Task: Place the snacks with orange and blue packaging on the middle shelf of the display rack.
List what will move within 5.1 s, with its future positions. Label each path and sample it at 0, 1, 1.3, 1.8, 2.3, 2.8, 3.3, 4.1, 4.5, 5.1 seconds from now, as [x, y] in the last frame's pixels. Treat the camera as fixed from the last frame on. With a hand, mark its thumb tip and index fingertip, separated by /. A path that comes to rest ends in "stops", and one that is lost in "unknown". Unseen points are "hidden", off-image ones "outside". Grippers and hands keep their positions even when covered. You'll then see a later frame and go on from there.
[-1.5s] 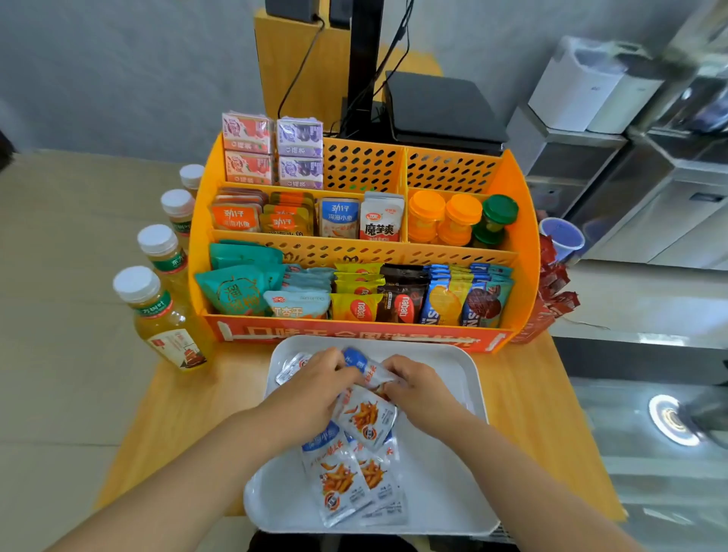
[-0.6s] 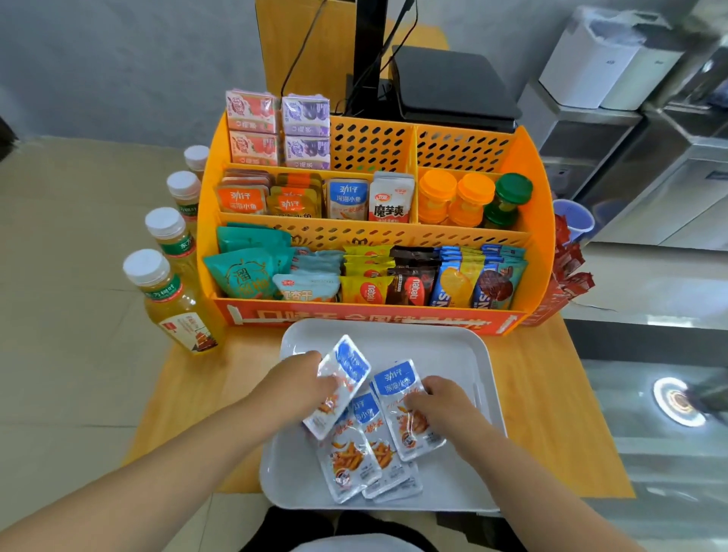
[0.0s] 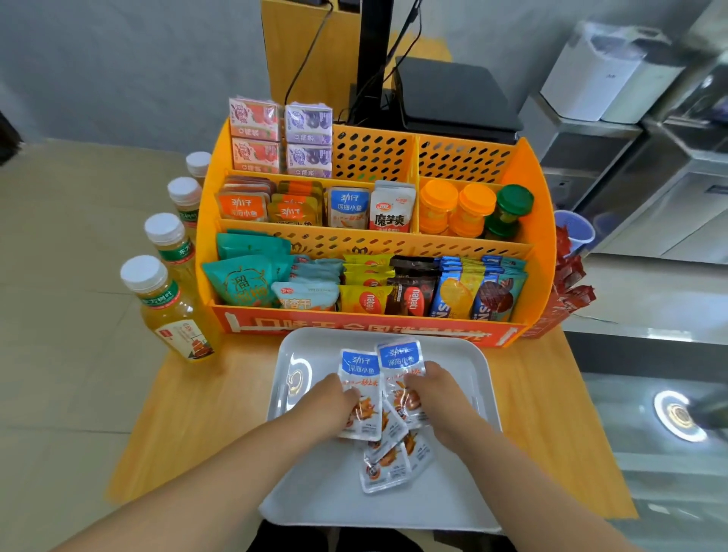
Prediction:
blue and white snack packets: [382, 404] [384, 394] [354, 375] [395, 380] [392, 373] [393, 376] [392, 364] [349, 160] [345, 188] [358, 201]
left hand: [357, 387]/[359, 391] [376, 413]/[375, 412] [361, 397]/[344, 347] [375, 395]/[368, 352] [387, 393]/[374, 355] [383, 397]/[377, 356] [398, 389]/[384, 351] [347, 172]/[345, 130] [345, 200]/[351, 167] [343, 224]/[358, 183]
right hand: [404, 377]/[402, 374] [375, 397]/[384, 374] [374, 378]/[368, 358] [414, 395]/[446, 345] [397, 398]/[427, 339] [402, 389]/[409, 359] [406, 373]/[408, 344] [395, 185]/[403, 165] [400, 197]/[396, 188] [376, 214]/[375, 220]

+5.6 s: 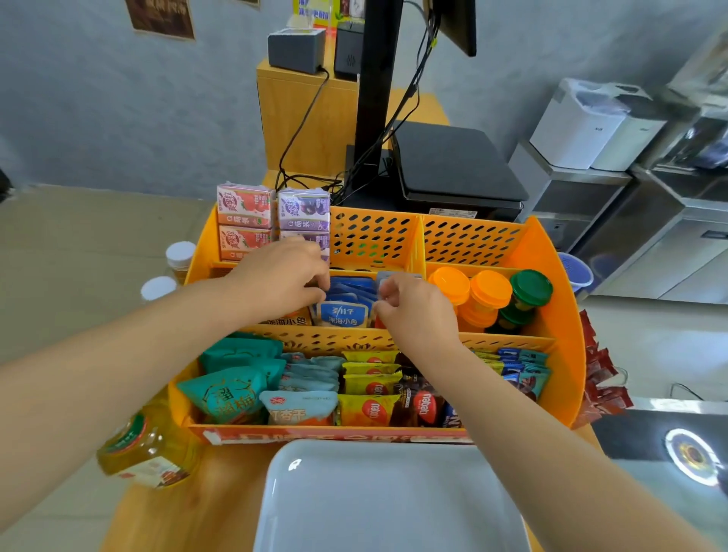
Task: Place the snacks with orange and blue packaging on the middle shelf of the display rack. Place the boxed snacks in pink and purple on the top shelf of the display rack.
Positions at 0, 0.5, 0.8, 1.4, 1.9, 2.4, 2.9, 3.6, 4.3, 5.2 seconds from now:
pink snack box pack: [245, 223] [245, 223] [245, 223] [245, 223] [245, 223] [245, 223] [245, 223] [247, 225] [300, 195] [488, 194]
purple snack box pack: [305, 219] [305, 219] [305, 219] [305, 219] [305, 219] [305, 219] [305, 219] [309, 232] [451, 175] [532, 228]
left hand: [326, 295]/[327, 289] [331, 293]/[334, 292] [341, 291]/[343, 286] [334, 285]/[335, 282] [334, 292]/[333, 296] [267, 246]/[284, 250] [163, 247]/[180, 250] [230, 209]/[221, 162] [296, 188]/[304, 148] [502, 177]/[511, 134]
right hand: [379, 297]/[382, 288] [376, 289]/[371, 293] [377, 287]/[369, 286] [363, 273]/[359, 271] [367, 292]/[370, 300] [362, 308]/[368, 314] [335, 249]/[333, 257] [306, 239]/[307, 212] [479, 176]/[494, 138] [534, 224]/[532, 198]

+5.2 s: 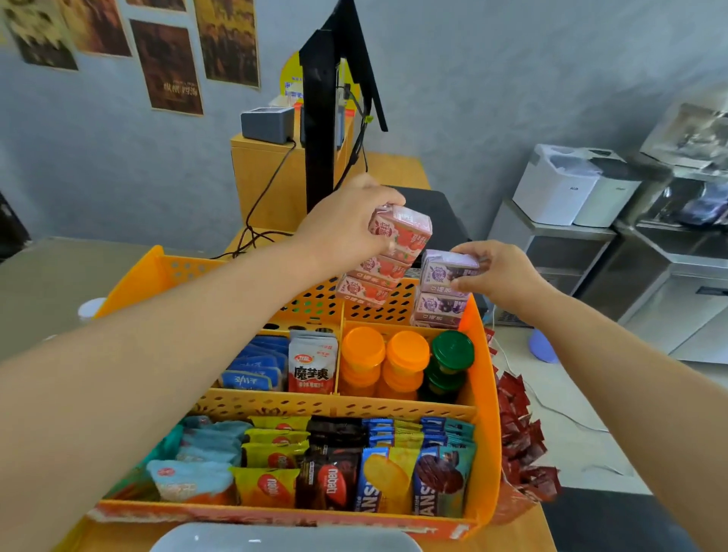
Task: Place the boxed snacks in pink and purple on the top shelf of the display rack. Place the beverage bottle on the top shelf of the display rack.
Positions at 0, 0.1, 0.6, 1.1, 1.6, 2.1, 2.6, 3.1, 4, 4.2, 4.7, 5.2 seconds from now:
pink snack box pack: [384, 255] [391, 253] [377, 289] [364, 289] stops
purple snack box pack: [446, 288] [445, 289] [431, 295] [418, 290] stops
white-capped tea bottle: [52, 361] [52, 361] [52, 361] [52, 361] [52, 361] [54, 362] [1, 309] [53, 206] [141, 276] [141, 275] [142, 284] [142, 284]
white-capped tea bottle: [91, 310] [91, 310] [91, 310] [91, 310] [91, 310] [95, 317] [56, 244] [180, 187] [159, 283] [188, 281] [168, 285] [168, 285]
left hand: [396, 239]/[403, 199] [398, 237]/[402, 195] [374, 272]/[379, 256] [273, 194]/[285, 188] [42, 296]/[51, 283] [60, 377]/[70, 354] outside outside/[11, 143] [163, 237]/[155, 226] [156, 241]/[158, 226] [83, 269]/[89, 258] outside
right hand: [452, 283]/[449, 258] [451, 285]/[449, 259] [442, 288]/[437, 268] [387, 236]/[382, 215] [123, 284]/[112, 273] [87, 313]/[94, 301] [102, 197]/[118, 183] [235, 109]/[244, 119] [144, 258]/[146, 238] [196, 259]/[196, 226] [139, 248]/[128, 205] outside/[9, 383]

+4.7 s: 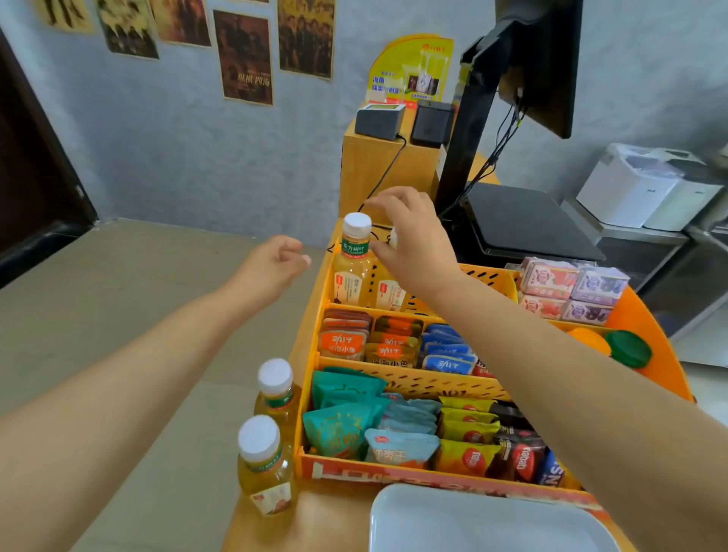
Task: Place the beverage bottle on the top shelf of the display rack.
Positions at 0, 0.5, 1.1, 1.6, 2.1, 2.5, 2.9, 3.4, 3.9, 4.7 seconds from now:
white-capped tea bottle: [266, 472] [266, 472] [272, 471] [267, 415] [438, 234] [442, 272] [437, 280] stops
white-capped tea bottle: [278, 398] [277, 388] [275, 277] [418, 259] [534, 246] [500, 273] [476, 283] stops
left hand: [306, 257]/[300, 247] [230, 326]/[229, 329] [266, 479]/[287, 426] [275, 355]/[286, 332] [449, 162]/[444, 144] [463, 235]/[465, 218] [428, 268]/[433, 219] [410, 266]/[409, 205] [387, 352]/[383, 349] [329, 391]/[319, 386]
right hand: [374, 242]/[370, 204] [262, 398]/[264, 354] [289, 224]/[311, 222] [443, 169]/[457, 186] [569, 166]/[588, 188] [505, 214]/[532, 223] [466, 238]/[493, 242] [513, 253]/[524, 251] [580, 329]/[576, 336] [431, 384]/[423, 390]

